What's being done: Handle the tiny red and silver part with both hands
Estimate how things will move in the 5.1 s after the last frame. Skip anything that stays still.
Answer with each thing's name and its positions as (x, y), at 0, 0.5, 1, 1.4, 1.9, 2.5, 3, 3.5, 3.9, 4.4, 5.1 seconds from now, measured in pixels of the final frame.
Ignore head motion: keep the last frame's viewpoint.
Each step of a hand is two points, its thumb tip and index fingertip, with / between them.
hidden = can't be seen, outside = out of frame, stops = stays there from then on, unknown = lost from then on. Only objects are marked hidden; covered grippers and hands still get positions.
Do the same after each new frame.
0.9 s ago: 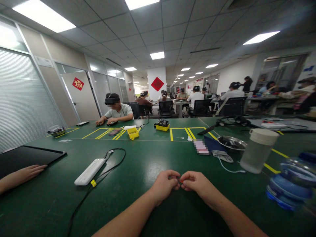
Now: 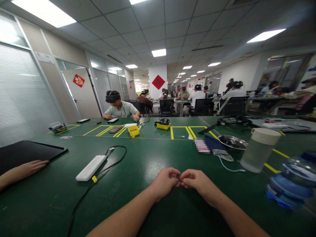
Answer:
left hand: (178, 183)/(182, 175) (178, 181)/(181, 174) (180, 181)/(181, 175) (180, 182)/(182, 175) (181, 183)/(182, 177) (181, 182)/(181, 175) (180, 180)/(181, 174) (179, 181)/(180, 174) (178, 172)/(182, 173) (179, 178)/(181, 173) (179, 178)/(181, 172)
right hand: (183, 181)/(181, 179) (184, 180)/(181, 178) (184, 181)/(181, 179) (184, 181)/(181, 178) (184, 180)/(182, 178) (184, 179)/(181, 177) (184, 179)/(182, 177) (183, 178)/(181, 177) (185, 170)/(182, 175) (183, 178)/(182, 176) (183, 179)/(182, 177)

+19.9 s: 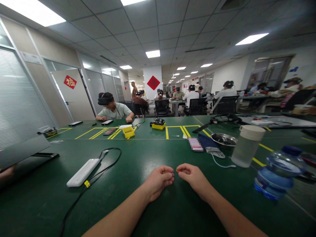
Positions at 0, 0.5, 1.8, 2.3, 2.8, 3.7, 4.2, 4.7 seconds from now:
tiny red and silver part: (173, 174) (175, 174) (175, 177) (176, 177) (178, 178) hidden hidden hidden
left hand: (173, 176)/(173, 171) (173, 175)/(171, 170) (175, 182)/(175, 180) (176, 174)/(176, 178) (176, 174)/(178, 178) (181, 187)/(181, 185) (170, 176)/(168, 178) (125, 160)/(121, 163)
right hand: (179, 173)/(177, 171) (178, 174)/(177, 170) (175, 185)/(173, 178) (177, 182)/(172, 178) (175, 184)/(175, 178) (179, 170)/(176, 175) (179, 170)/(177, 177) (181, 170)/(179, 178)

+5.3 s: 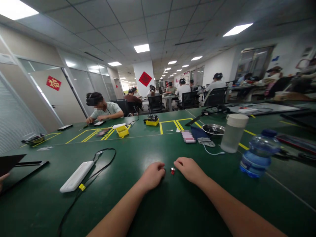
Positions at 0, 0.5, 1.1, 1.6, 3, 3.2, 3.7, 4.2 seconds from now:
tiny red and silver part: (172, 170) (180, 176) (165, 168) stops
right hand: (176, 162)/(177, 168) (174, 169)/(176, 169) (175, 173)/(172, 172) (171, 169)/(171, 167) stops

